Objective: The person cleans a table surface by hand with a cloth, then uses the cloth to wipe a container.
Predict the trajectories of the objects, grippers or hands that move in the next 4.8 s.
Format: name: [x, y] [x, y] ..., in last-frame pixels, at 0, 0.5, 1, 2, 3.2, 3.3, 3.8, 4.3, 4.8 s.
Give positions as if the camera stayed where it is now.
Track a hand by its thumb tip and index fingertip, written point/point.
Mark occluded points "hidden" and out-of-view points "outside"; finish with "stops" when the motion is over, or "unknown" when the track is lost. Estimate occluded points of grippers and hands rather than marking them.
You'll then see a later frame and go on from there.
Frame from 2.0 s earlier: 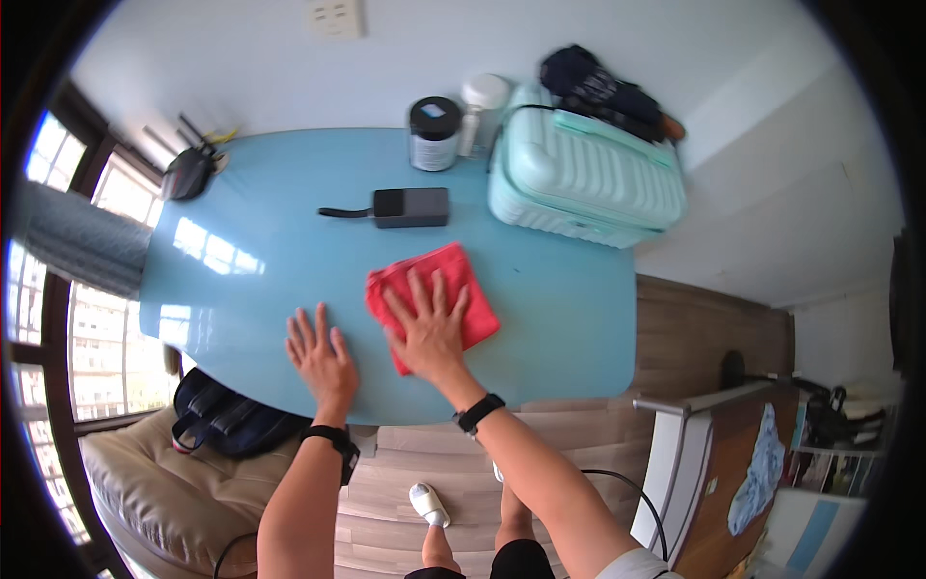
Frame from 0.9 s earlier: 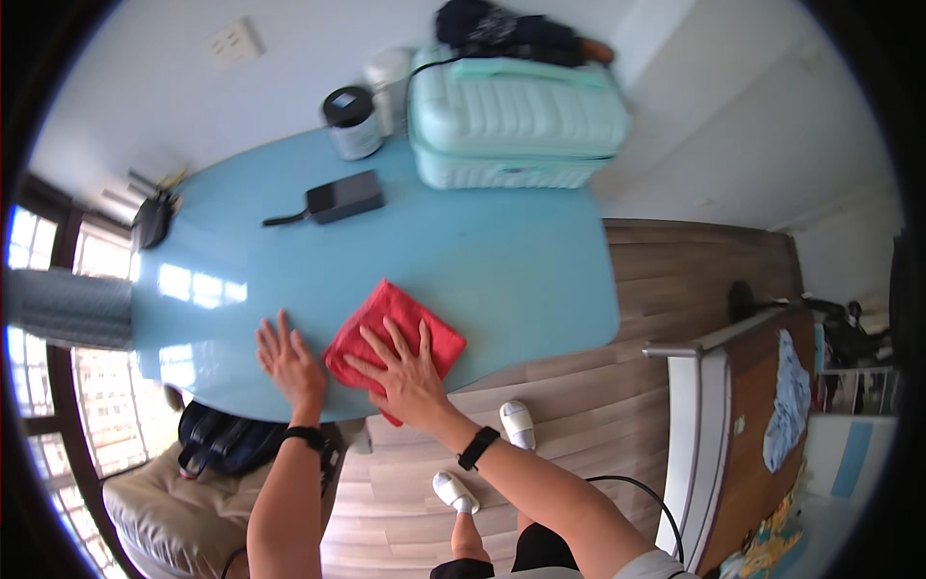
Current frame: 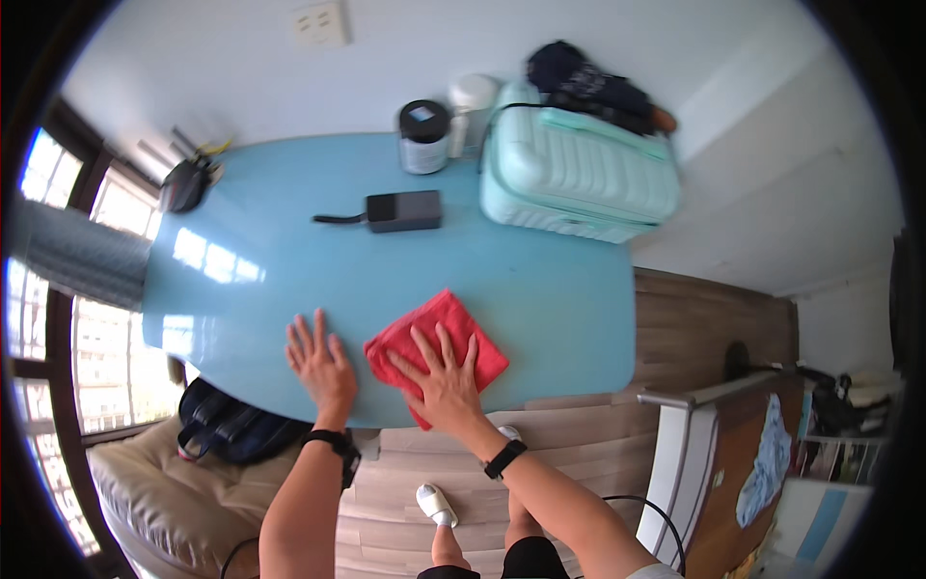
red cloth: [435, 356] [596, 303] [446, 375] [480, 354] [601, 328] [608, 307] [426, 326] [571, 343] [419, 323]
right hand: [406, 393]/[391, 352] [559, 297]/[580, 270] [418, 411]/[403, 372] [452, 388]/[445, 346] [565, 331]/[588, 298] [572, 305]/[598, 273] [385, 350]/[380, 307] [536, 354]/[549, 317] [382, 345]/[377, 305]

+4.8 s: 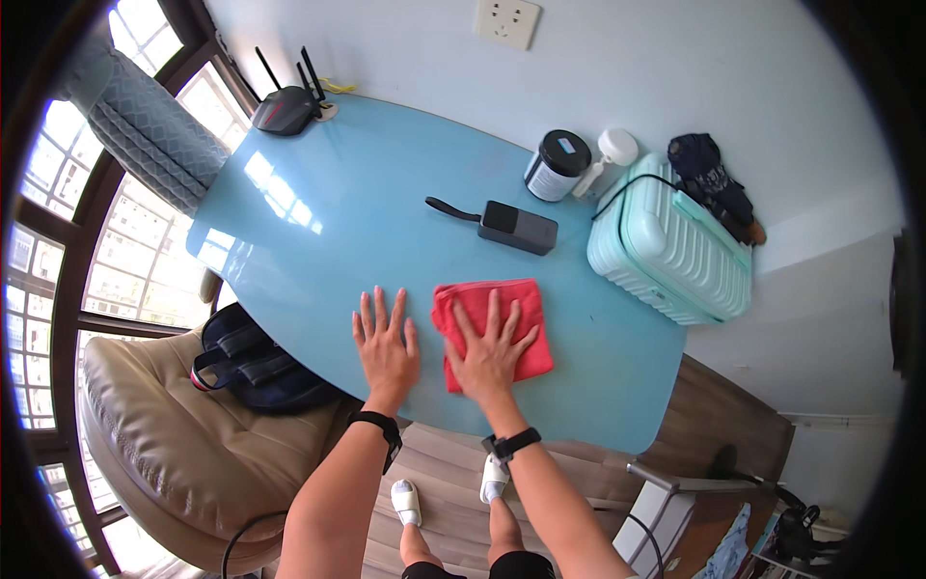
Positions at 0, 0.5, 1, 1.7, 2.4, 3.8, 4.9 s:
red cloth: [492, 333] [628, 410] [502, 324] [643, 374] [518, 394] [608, 415] [606, 400]
right hand: [448, 342]/[458, 302] [599, 407]/[624, 381] [456, 332]/[467, 291] [622, 353]/[649, 339] [478, 411]/[488, 372] [572, 416]/[598, 388] [570, 404]/[593, 373]

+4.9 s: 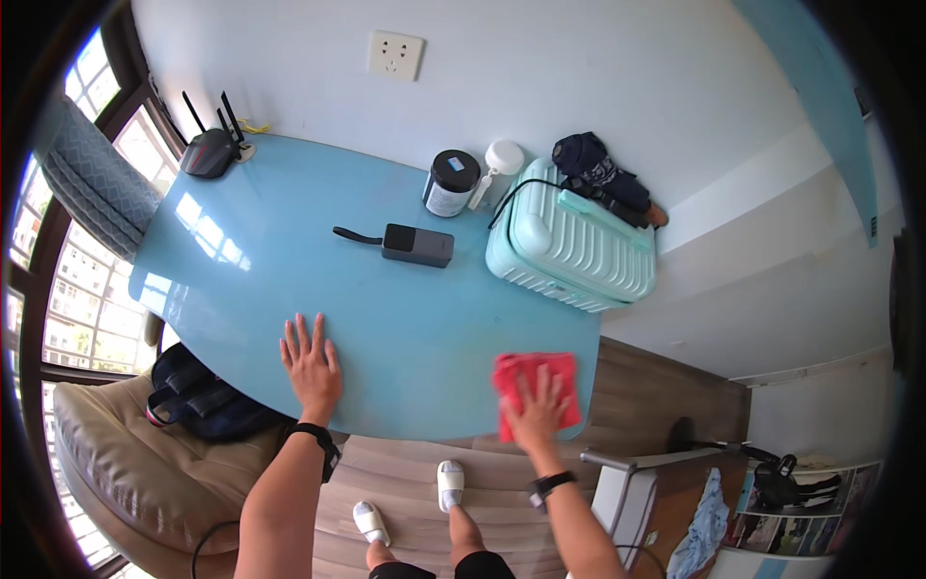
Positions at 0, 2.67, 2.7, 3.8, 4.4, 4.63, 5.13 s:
red cloth: [537, 394] [426, 329] [426, 329] [426, 329] [435, 282] [430, 259] [433, 282]
dark gray power bank with strap: [418, 245] [440, 322] [443, 326] [573, 343] stops
right hand: [503, 402]/[520, 371] [435, 340]/[465, 320] [438, 343]/[468, 323] [492, 373]/[508, 333] [421, 288]/[416, 261] [413, 271]/[411, 235] [410, 306]/[413, 263]

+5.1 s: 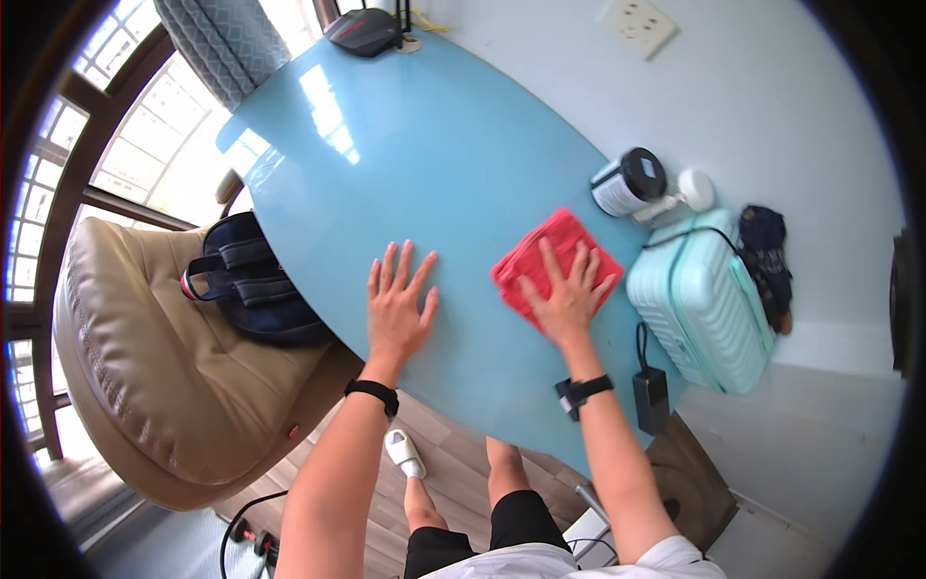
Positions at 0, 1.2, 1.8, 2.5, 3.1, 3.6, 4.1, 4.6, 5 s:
red cloth: [557, 272] [548, 292] [500, 294] [477, 273] [461, 358] [326, 205] [456, 374] [479, 386] [360, 266]
left hand: [428, 289]/[433, 254] [435, 289]/[431, 248] [390, 396]/[384, 365] [413, 408]/[397, 378] [357, 478]/[347, 454] [375, 439]/[364, 419] [381, 481]/[377, 461] [396, 487]/[391, 474] [396, 447]/[395, 436]
right hand: [520, 284]/[544, 242] [514, 302]/[539, 260] [457, 294]/[488, 250] [440, 295]/[453, 246] [414, 375]/[429, 328] [287, 239]/[298, 190] [428, 409]/[432, 364] [452, 422]/[438, 375] [322, 291]/[324, 234]

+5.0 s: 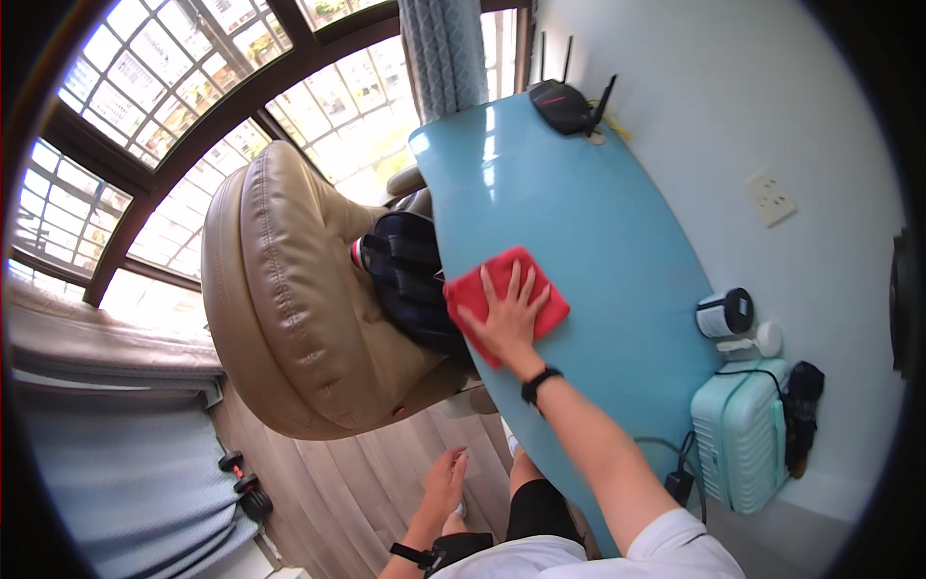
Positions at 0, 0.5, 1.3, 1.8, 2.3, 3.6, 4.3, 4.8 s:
red cloth: [506, 304] [490, 275] [490, 278] [533, 369] [566, 454] [568, 459] [498, 289] [520, 333]
left hand: [463, 457]/[464, 448] [473, 449]/[476, 438] [444, 475]/[446, 468] [429, 501]/[430, 488] [427, 500]/[427, 485] [421, 514]/[422, 501] [477, 420]/[458, 399] [450, 355]/[419, 332]
right hand: [464, 309]/[486, 266] [474, 325]/[491, 289] [447, 297]/[456, 244] [500, 385]/[506, 340] [530, 464]/[542, 429] [537, 466]/[552, 434] [461, 296]/[471, 254] [485, 347]/[495, 304]

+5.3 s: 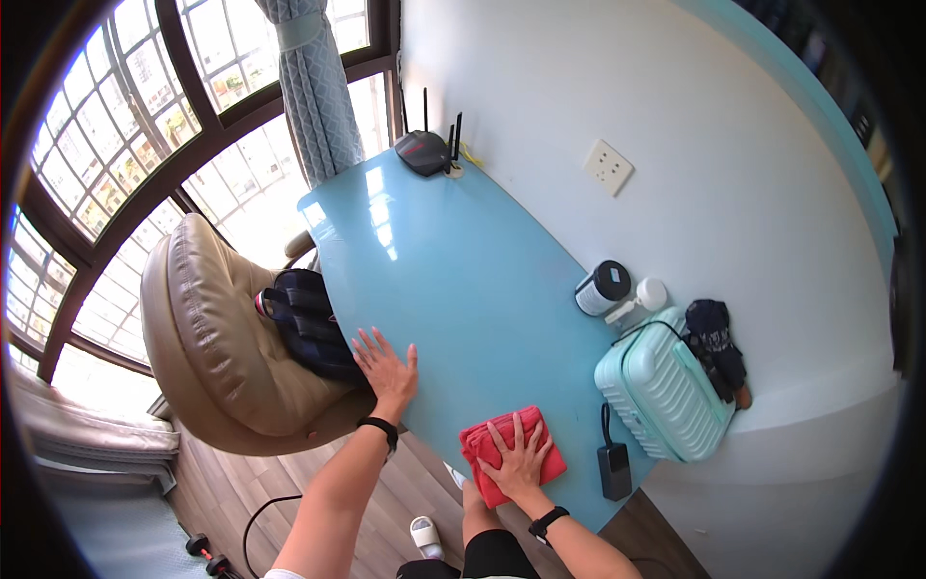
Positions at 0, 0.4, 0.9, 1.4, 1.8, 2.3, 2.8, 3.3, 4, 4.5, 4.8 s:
red cloth: [512, 455] [439, 292] [469, 359] [511, 435] [414, 282] [508, 417] [525, 466] [450, 271] [532, 440] [460, 276] [444, 286]
left hand: [411, 348]/[372, 328] [414, 362]/[380, 339] [406, 352]/[376, 332] [409, 351]/[378, 331] [419, 359]/[388, 338] [403, 352]/[377, 330] [404, 354]/[376, 331] [415, 367]/[383, 342] [406, 350]/[378, 329] [414, 366]/[382, 343] [409, 365]/[379, 341]
right hand: [479, 460]/[490, 424] [407, 298]/[411, 262] [443, 373]/[443, 334] [483, 446]/[484, 407] [386, 291]/[385, 256] [480, 430]/[486, 390] [494, 472]/[508, 435] [420, 273]/[429, 241] [504, 439]/[522, 406] [429, 267]/[448, 241] [418, 292]/[422, 260]

